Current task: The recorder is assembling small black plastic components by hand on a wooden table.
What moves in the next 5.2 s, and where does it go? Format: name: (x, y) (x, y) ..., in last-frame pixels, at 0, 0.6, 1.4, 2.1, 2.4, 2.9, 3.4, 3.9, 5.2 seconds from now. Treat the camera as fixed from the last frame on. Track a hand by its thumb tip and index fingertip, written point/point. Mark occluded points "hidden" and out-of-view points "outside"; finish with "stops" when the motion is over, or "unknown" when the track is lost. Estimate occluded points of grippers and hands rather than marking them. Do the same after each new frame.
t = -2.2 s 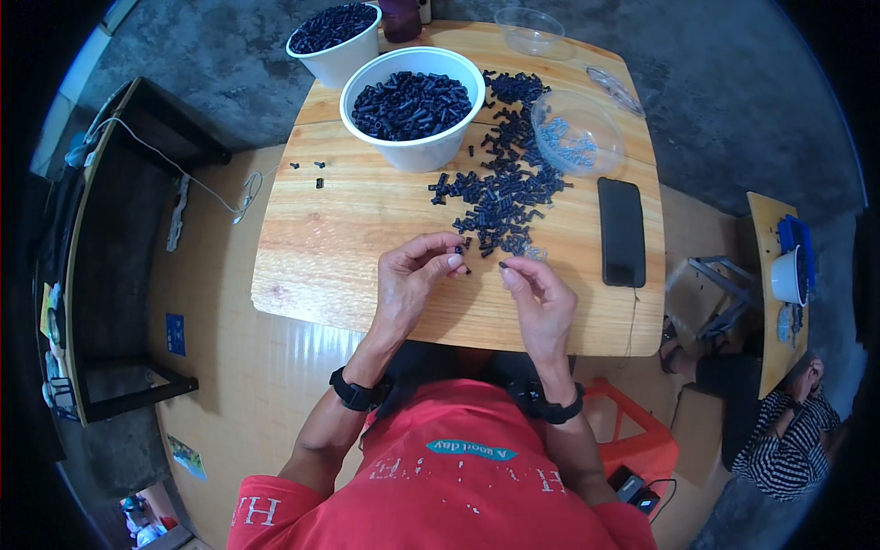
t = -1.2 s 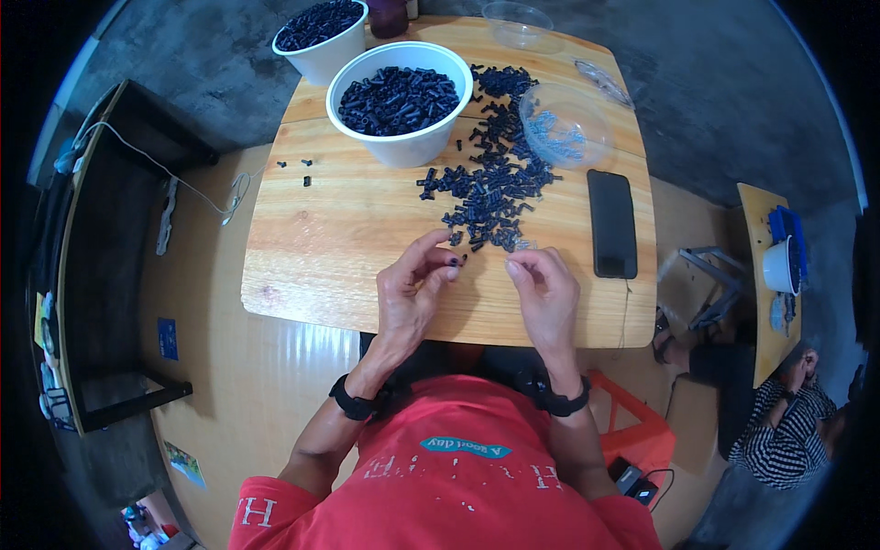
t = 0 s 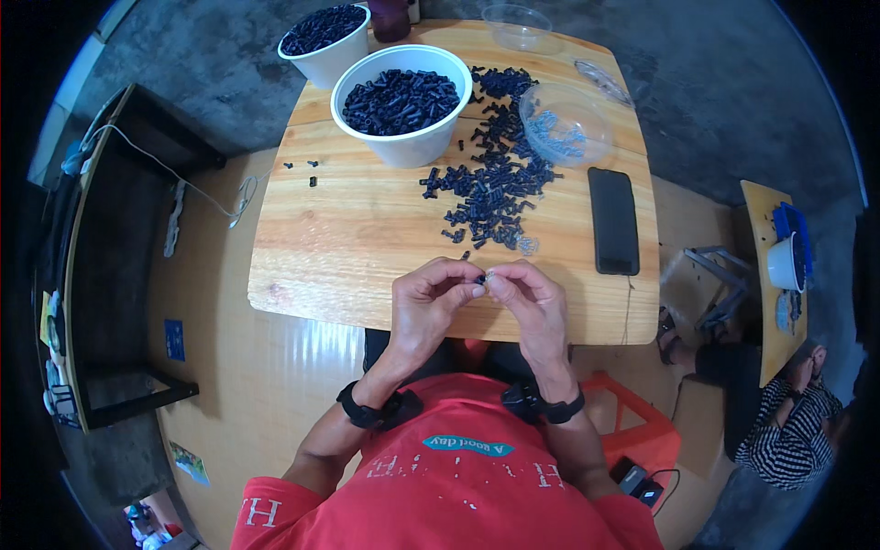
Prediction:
left hand: (478, 289)/(478, 272) (473, 281)/(472, 269) (470, 277)/(469, 262) (469, 285)/(471, 272) (468, 284)/(470, 272) (463, 277)/(464, 265) (466, 287)/(471, 273) (462, 287)/(469, 276) (468, 294)/(476, 276)

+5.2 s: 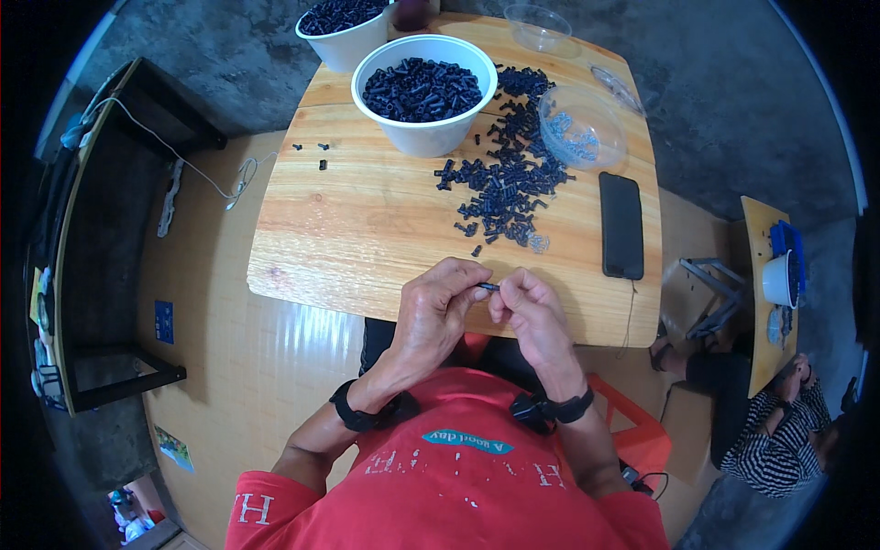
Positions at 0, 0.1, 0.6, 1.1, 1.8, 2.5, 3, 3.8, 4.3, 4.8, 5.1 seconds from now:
small black plastic sleeve: (485, 286) (485, 287) (484, 295) (485, 293) (498, 306) hidden hidden hidden hidden hidden hidden
small black plastic sleeve: hidden hidden hidden hidden hidden hidden hidden hidden (492, 230) (503, 254) (501, 260)
left hand: (478, 292)/(488, 274) (477, 293)/(488, 275) (472, 297)/(482, 285) (477, 294)/(485, 283) (488, 307)/(500, 296) (476, 241)/(481, 232) (494, 231)/(488, 221) (497, 221)/(496, 212) (486, 235)/(494, 223) (499, 263)/(499, 240) (494, 268)/(498, 253)
right hand: (507, 282)/(503, 290) (503, 284)/(499, 292) (499, 288)/(494, 302) (498, 285)/(485, 294) (516, 295)/(490, 296) (676, 341)/(672, 328) (685, 328)/(693, 321) (554, 243)/(555, 235) (570, 226)/(569, 222) (523, 256)/(518, 244) (519, 263)/(519, 251)

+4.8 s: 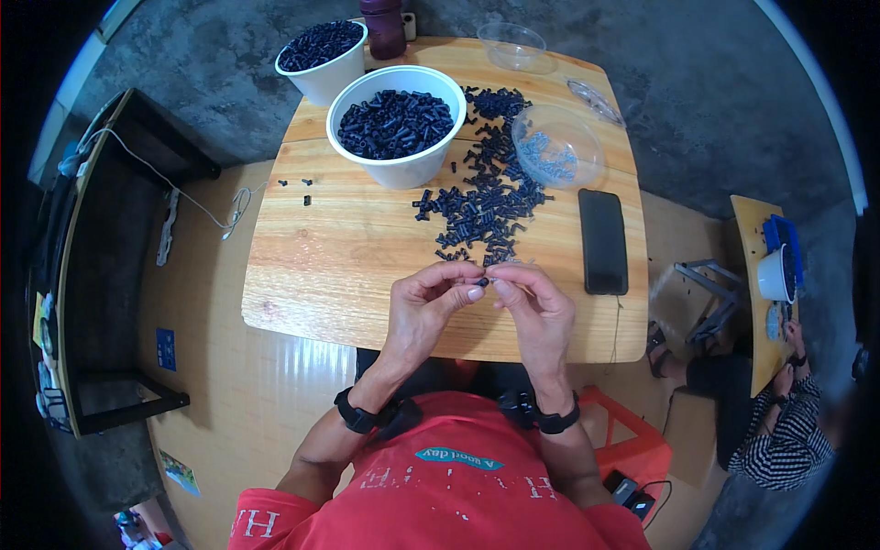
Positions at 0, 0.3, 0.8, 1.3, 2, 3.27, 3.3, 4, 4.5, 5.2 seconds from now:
small black plastic sleeve: (481, 282) (480, 287) (471, 327) (466, 319) (430, 291) (464, 296) (464, 297) (469, 301) (469, 310) (470, 312)
left hand: (478, 290)/(477, 268) (473, 296)/(476, 281) (463, 330)/(464, 312) (462, 325)/(463, 311) (431, 299)/(431, 288) (464, 307)/(465, 291) (464, 307)/(465, 291) (466, 312)/(465, 296) (454, 312)/(464, 303) (461, 320)/(469, 309)
right hand: (500, 283)/(495, 271) (497, 289)/(496, 278) (482, 328)/(480, 320) (476, 329)/(476, 316) (458, 286)/(457, 274) (490, 310)/(488, 300) (491, 310)/(487, 301) (494, 307)/(490, 301) (486, 311)/(485, 311) (488, 304)/(475, 307)

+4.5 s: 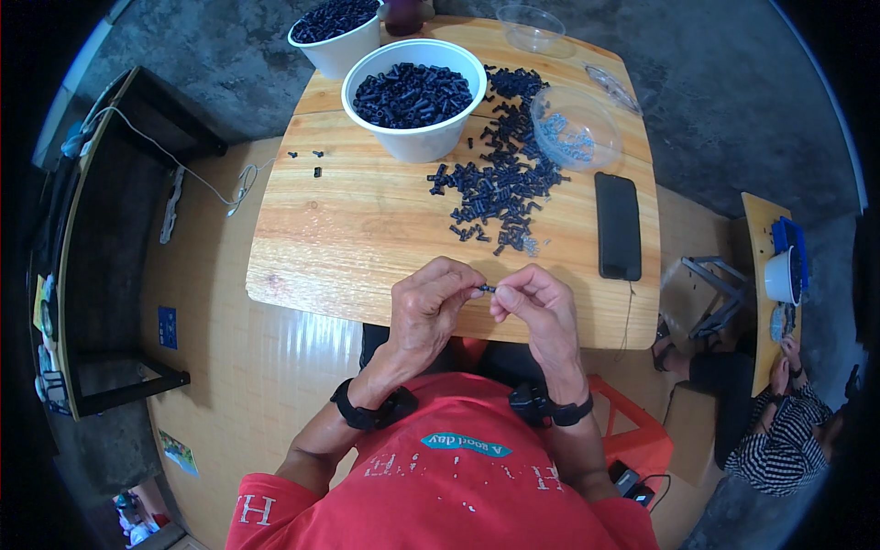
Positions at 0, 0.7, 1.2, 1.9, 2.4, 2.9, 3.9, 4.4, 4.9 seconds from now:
small black plastic sleeve: (483, 287) (483, 290) (489, 297) (491, 311) (515, 330) hidden hidden hidden hidden
left hand: (467, 289)/(478, 280) (473, 298)/(483, 286) (485, 305)/(487, 291) (484, 315)/(491, 302) (506, 339)/(517, 322) (412, 196)/(424, 173) (374, 215)/(374, 200) (446, 222)/(457, 208) (449, 219)/(457, 205)
right hand: (501, 289)/(499, 289) (502, 282)/(488, 285) (515, 297)/(482, 290) (511, 314)/(492, 311) (530, 326)/(504, 319) (681, 335)/(687, 324) (676, 314)/(683, 303) (501, 285)/(502, 273) (533, 282)/(534, 273)

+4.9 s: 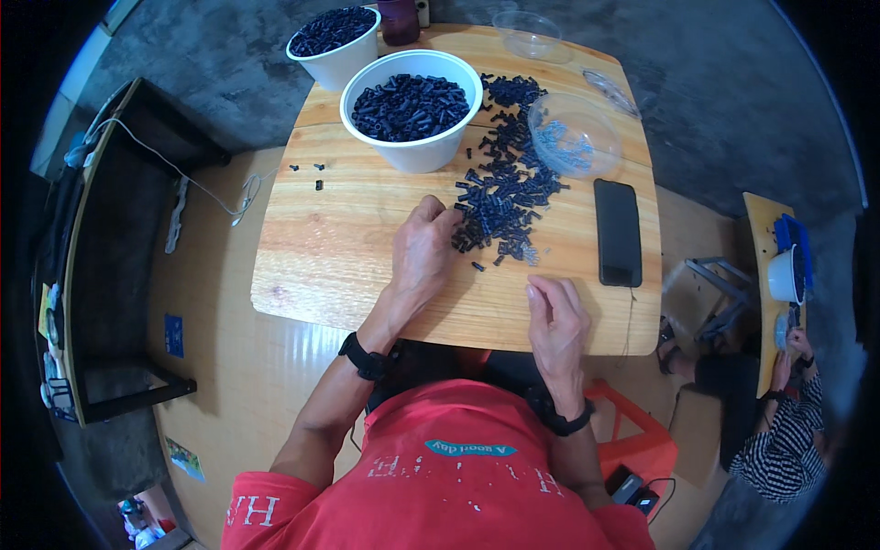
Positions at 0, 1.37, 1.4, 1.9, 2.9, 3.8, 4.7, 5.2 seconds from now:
small black plastic sleeve: hidden (506, 266) (506, 264) (503, 257) (500, 253) (492, 261) (488, 307) (467, 291)
tiny metal spring: hidden hidden hidden hidden hidden (518, 273) (494, 309) (471, 290)
left hand: (449, 229)/(457, 216) (510, 275)/(512, 259) (510, 275)/(513, 259) (512, 264)/(511, 254) (509, 260)/(505, 253) (493, 266)/(496, 252) (483, 310)/(486, 299) (467, 300)/(468, 291)
right hand: (534, 291)/(534, 282) (526, 274)/(529, 267) (524, 273)/(527, 266) (523, 266)/(523, 258) (545, 268)/(544, 252) (521, 280)/(521, 269) (497, 309)/(499, 303) (504, 277)/(507, 269)

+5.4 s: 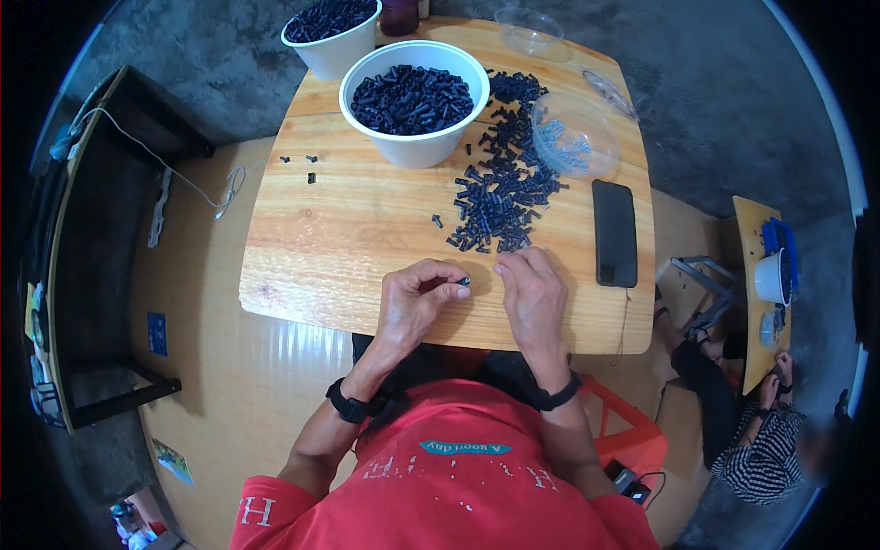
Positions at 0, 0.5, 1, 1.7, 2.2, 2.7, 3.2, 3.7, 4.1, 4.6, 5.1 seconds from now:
small black plastic sleeve: (463, 282) (474, 282) (477, 287) (475, 299) (478, 297) (486, 300) (500, 308) hidden hidden hidden hidden
left hand: (465, 292)/(466, 280) (473, 290)/(474, 278) (473, 296)/(477, 283) (466, 303)/(474, 292) (470, 303)/(478, 293) (478, 306)/(489, 291) (491, 313)/(500, 303) (431, 236)/(433, 216) (452, 226)/(459, 213) (467, 230)/(480, 219) (467, 249)/(469, 229)
right hand: (503, 268)/(505, 257) (495, 288)/(490, 281) (498, 291)/(490, 285) (490, 300)/(483, 295) (488, 296)/(483, 276) (499, 297)/(483, 272) (505, 308)/(500, 288) (675, 336)/(675, 329) (659, 318)/(661, 311) (574, 315)/(580, 305) (544, 319)/(544, 313)

